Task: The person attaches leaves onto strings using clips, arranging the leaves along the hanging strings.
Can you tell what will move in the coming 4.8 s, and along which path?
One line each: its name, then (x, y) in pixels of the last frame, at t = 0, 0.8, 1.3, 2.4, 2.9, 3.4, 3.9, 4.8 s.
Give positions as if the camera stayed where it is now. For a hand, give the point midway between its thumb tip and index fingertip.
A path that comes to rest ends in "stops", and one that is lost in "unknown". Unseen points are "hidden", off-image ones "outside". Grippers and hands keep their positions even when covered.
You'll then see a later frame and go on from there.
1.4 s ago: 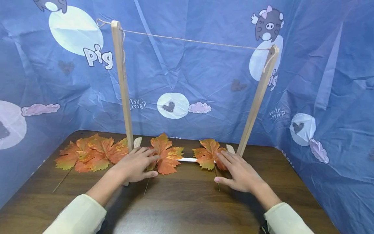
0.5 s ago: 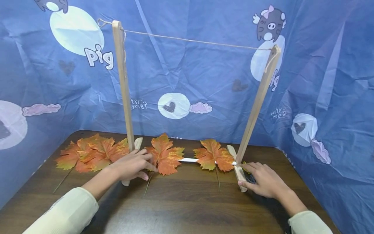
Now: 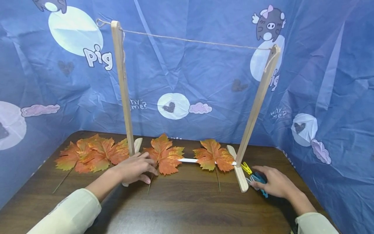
orange maple leaf: (165, 155) (167, 151) (172, 151) (173, 149) (176, 156) (188, 151) (197, 144) (214, 128)
light blue clothespin: (258, 177) (257, 176) (259, 175) (265, 149) (270, 131) (278, 108) (283, 80) (280, 35)
left hand: (155, 176) (166, 171) (174, 168) (182, 147) (186, 136) (192, 127) (199, 118) (218, 101)
right hand: (246, 171) (249, 171) (250, 172) (258, 144) (263, 129) (271, 107) (278, 77) (275, 33)

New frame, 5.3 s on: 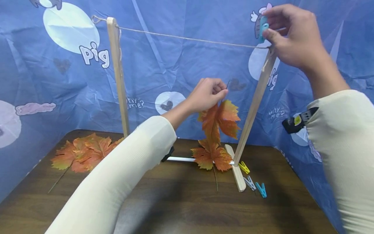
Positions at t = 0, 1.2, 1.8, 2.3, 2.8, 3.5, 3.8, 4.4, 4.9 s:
orange maple leaf: (219, 121) (224, 106) (230, 103) (230, 99) stops
light blue clothespin: (263, 29) (247, 45) (246, 47) stops
left hand: (224, 94) (232, 77) (235, 73) (236, 67) (235, 69) (210, 86) (198, 102) (192, 128) (196, 146)
right hand: (259, 28) (244, 41) (243, 43) (242, 44) (241, 43) (266, 36) (281, 55) (272, 105) (251, 137)

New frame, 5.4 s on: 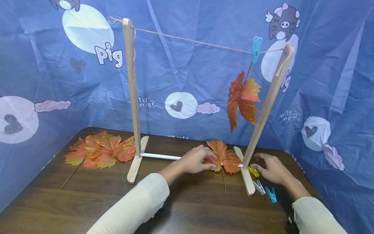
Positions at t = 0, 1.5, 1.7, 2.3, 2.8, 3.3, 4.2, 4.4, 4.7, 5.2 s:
orange maple leaf: (223, 157) (220, 155) (220, 155) (213, 147) (209, 141) (206, 132) (203, 123) (197, 130) (191, 136) (195, 131)
yellow clothespin: (254, 171) (254, 169) (254, 169) (257, 166) (253, 165) (242, 160) (227, 148) (227, 138) (228, 116) (236, 72)
left hand: (213, 162) (221, 181) (222, 180) (220, 169) (218, 161) (213, 151) (207, 132) (206, 127) (205, 118) (208, 103)
right hand: (248, 158) (247, 166) (248, 165) (251, 162) (247, 162) (237, 157) (222, 141) (222, 131) (226, 110) (232, 69)

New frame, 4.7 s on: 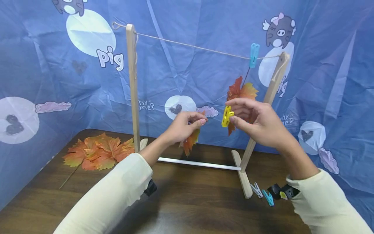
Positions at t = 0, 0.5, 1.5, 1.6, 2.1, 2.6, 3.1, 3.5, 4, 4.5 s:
orange maple leaf: (191, 138) (193, 132) (212, 108) (212, 108) (213, 105) (212, 104) (217, 106) (214, 105) (218, 106) (221, 105)
yellow clothespin: (227, 116) (233, 75) (237, 41) (235, 42) (231, 48) (232, 50) (234, 49) (235, 48) (233, 52) (231, 54)
left hand: (204, 121) (207, 105) (220, 75) (220, 74) (221, 70) (221, 72) stops
right hand: (224, 113) (230, 73) (234, 37) (234, 38) (230, 42) (230, 45) (232, 44) (234, 43) (231, 47) (229, 50)

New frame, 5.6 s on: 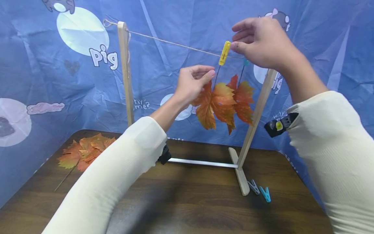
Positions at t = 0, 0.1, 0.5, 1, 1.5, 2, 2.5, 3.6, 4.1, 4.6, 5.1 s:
light blue clothespin: (265, 194) (265, 194) (265, 194) (265, 194) (265, 194) (265, 194) (265, 194) (266, 192) (265, 189) (264, 188) (267, 182)
left hand: (211, 73) (208, 74) (198, 77) (183, 99) (163, 126) (138, 148) (119, 161) (119, 170) (118, 171) (121, 166) (123, 161)
right hand: (228, 41) (232, 40) (249, 42) (283, 70) (285, 115) (266, 145) (254, 168) (252, 182) (252, 183) (255, 184) (256, 176)

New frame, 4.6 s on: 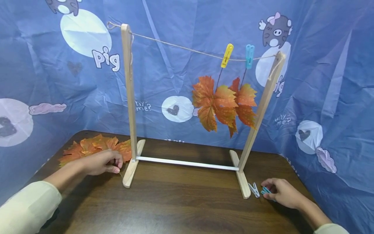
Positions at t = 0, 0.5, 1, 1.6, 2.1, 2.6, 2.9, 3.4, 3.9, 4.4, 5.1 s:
orange maple leaf: (109, 145) (108, 143) (110, 146) (110, 171) (134, 179) (155, 173) (161, 167) (165, 160) (170, 152) (173, 145) (176, 129)
light blue clothespin: (266, 191) (269, 185) (258, 180) (235, 174) (218, 166) (208, 155) (204, 152) (200, 144) (199, 129) (199, 111) (203, 74)
left hand: (121, 168) (124, 162) (127, 156) (138, 153) (154, 150) (166, 141) (169, 134) (172, 128) (175, 121) (178, 114) (180, 98)
right hand: (256, 187) (258, 179) (249, 173) (227, 169) (212, 161) (203, 150) (199, 148) (195, 140) (194, 126) (195, 107) (199, 72)

